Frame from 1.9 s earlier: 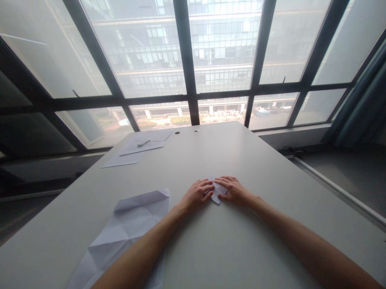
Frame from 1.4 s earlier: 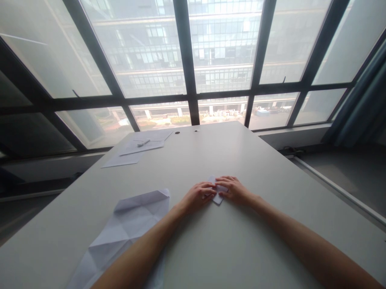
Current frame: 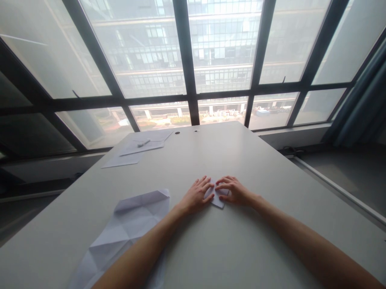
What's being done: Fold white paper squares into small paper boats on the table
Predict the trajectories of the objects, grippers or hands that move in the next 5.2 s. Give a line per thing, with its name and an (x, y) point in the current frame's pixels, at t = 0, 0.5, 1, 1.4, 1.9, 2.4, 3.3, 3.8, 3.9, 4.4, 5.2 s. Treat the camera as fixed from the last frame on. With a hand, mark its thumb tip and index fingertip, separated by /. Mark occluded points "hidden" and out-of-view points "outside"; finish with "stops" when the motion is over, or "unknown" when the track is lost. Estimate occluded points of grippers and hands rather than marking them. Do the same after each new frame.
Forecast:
small folded white paper: (217, 195) (216, 190) stops
left hand: (213, 196)/(215, 187) (213, 194)/(214, 191) (212, 191)/(214, 192) (213, 196)/(215, 190) (213, 196)/(212, 191) (206, 196)/(211, 191) (205, 191)/(211, 190) (205, 186)/(209, 180) (205, 186)/(208, 180) (206, 187)/(212, 184) (208, 190)/(212, 189)
right hand: (220, 197)/(216, 192) (221, 191)/(216, 188) (226, 187)/(221, 189) (224, 187)/(221, 188) (220, 198)/(221, 193) (223, 192)/(221, 193) (227, 190)/(220, 191) (228, 183)/(225, 184) (228, 183)/(224, 185) (226, 185)/(220, 184) (224, 186)/(219, 187)

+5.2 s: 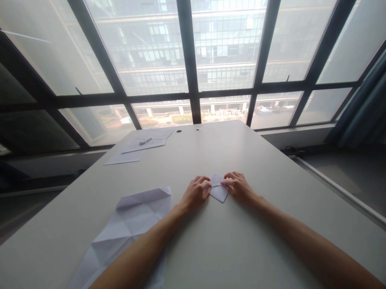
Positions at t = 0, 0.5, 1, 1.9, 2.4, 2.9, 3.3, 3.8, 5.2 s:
left hand: (210, 189)/(214, 187) (214, 193)/(220, 186) (213, 191)/(217, 186) (210, 188)/(214, 189) (210, 188)/(213, 190) (209, 187)/(212, 188) (209, 187)/(213, 185) (209, 188)/(212, 187) (208, 190)/(214, 177)
right hand: (226, 185)/(220, 186) (223, 189)/(217, 188) (224, 190)/(219, 188) (228, 181)/(230, 188) (228, 181)/(231, 189) (228, 181)/(230, 187) (228, 181)/(230, 187) (227, 183)/(225, 185) (228, 183)/(225, 180)

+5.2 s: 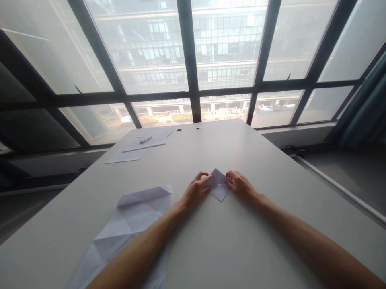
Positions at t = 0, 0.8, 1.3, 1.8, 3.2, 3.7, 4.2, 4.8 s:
left hand: (209, 188)/(214, 176) (207, 181)/(211, 180) (207, 181)/(208, 175) (209, 180)/(209, 179) (213, 189)/(219, 186) (214, 193)/(214, 188) (213, 189)/(218, 187) (213, 188)/(218, 186)
right hand: (228, 182)/(226, 178) (227, 180)/(221, 177) (226, 181)/(223, 173) (226, 177)/(224, 178) (223, 187)/(219, 188) stops

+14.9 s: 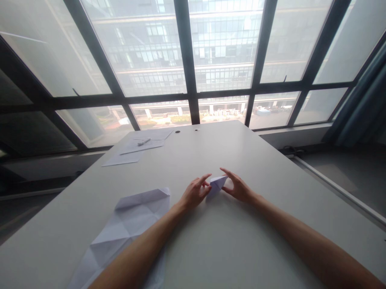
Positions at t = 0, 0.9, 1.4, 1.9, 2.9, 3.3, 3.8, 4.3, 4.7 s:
left hand: (210, 187)/(212, 175) (209, 186)/(213, 185) (212, 191)/(216, 189) (210, 195)/(220, 192) (213, 194)/(217, 187) (213, 193)/(214, 191) (212, 193)/(214, 185) (213, 191)/(214, 187) (213, 188)/(212, 181)
right hand: (223, 187)/(221, 169) (225, 185)/(216, 186) (221, 190)/(217, 188) (221, 194)/(216, 195) (220, 199)/(215, 198) (220, 193)/(215, 194) (221, 188)/(217, 184) (220, 188)/(216, 178) (218, 185)/(220, 189)

